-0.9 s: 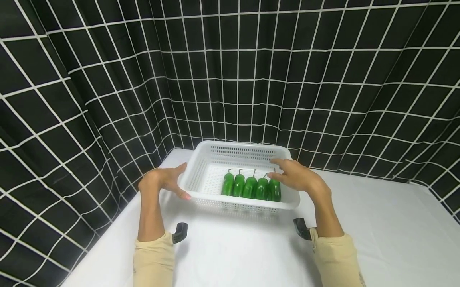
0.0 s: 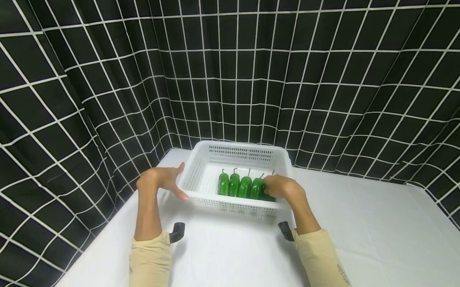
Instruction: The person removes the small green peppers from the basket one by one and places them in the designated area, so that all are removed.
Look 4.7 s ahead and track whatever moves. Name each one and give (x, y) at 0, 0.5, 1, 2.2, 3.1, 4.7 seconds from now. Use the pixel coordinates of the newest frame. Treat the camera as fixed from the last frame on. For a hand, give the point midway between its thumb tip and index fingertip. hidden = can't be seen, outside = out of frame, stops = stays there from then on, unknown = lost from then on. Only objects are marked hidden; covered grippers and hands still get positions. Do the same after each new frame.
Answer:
small green pepper: (269, 191) (267, 191) (270, 191) (266, 171) (299, 161) (304, 193)
right hand: (269, 193) (265, 195) (264, 194) (270, 168) (305, 152) (314, 183)

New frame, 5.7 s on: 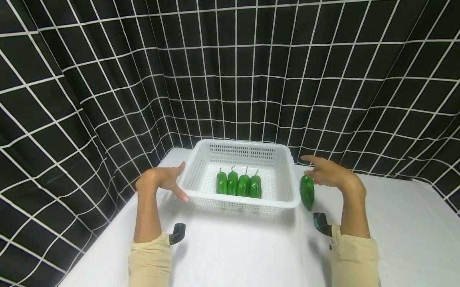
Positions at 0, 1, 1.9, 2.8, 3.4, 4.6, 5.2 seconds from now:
small green pepper: (255, 187) (255, 187) (255, 187) (259, 183) (258, 174) (272, 167) (294, 161)
right hand: (307, 167) (263, 169) (254, 191) (257, 184) (253, 171) (266, 159) (290, 150)

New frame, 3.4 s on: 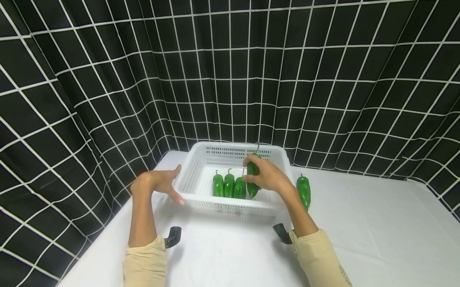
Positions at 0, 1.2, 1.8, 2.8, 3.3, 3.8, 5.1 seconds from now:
small green pepper: (253, 175) (267, 168) (289, 162) (316, 175) (321, 184) (318, 195) (316, 195)
right hand: (248, 173) (262, 161) (285, 151) (315, 165) (324, 176) (325, 185) (324, 185)

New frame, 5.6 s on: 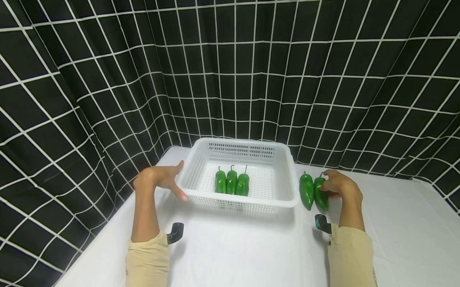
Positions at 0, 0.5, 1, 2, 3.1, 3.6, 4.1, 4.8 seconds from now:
right hand: (329, 182) (329, 180) (329, 179) (289, 157) (247, 182) (248, 190) (248, 189) (248, 183)

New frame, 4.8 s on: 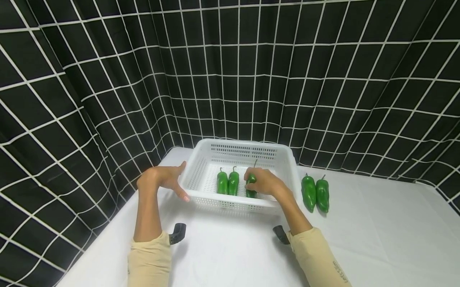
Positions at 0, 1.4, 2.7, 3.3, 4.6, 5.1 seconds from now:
small green pepper: (252, 184) (261, 163) (294, 156) (311, 156) (337, 171) (344, 181)
right hand: (250, 184) (264, 157) (297, 147) (315, 146) (346, 162) (352, 174)

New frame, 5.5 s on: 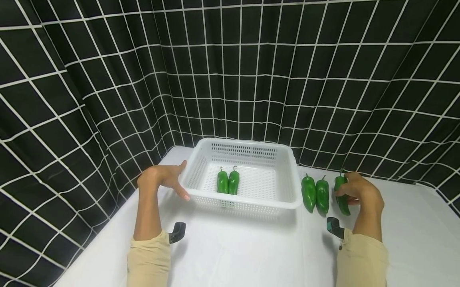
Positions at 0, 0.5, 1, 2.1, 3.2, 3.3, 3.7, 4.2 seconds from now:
right hand: (349, 186) (344, 190) (344, 186) (287, 161) (240, 185) (240, 187) (239, 188) (244, 192)

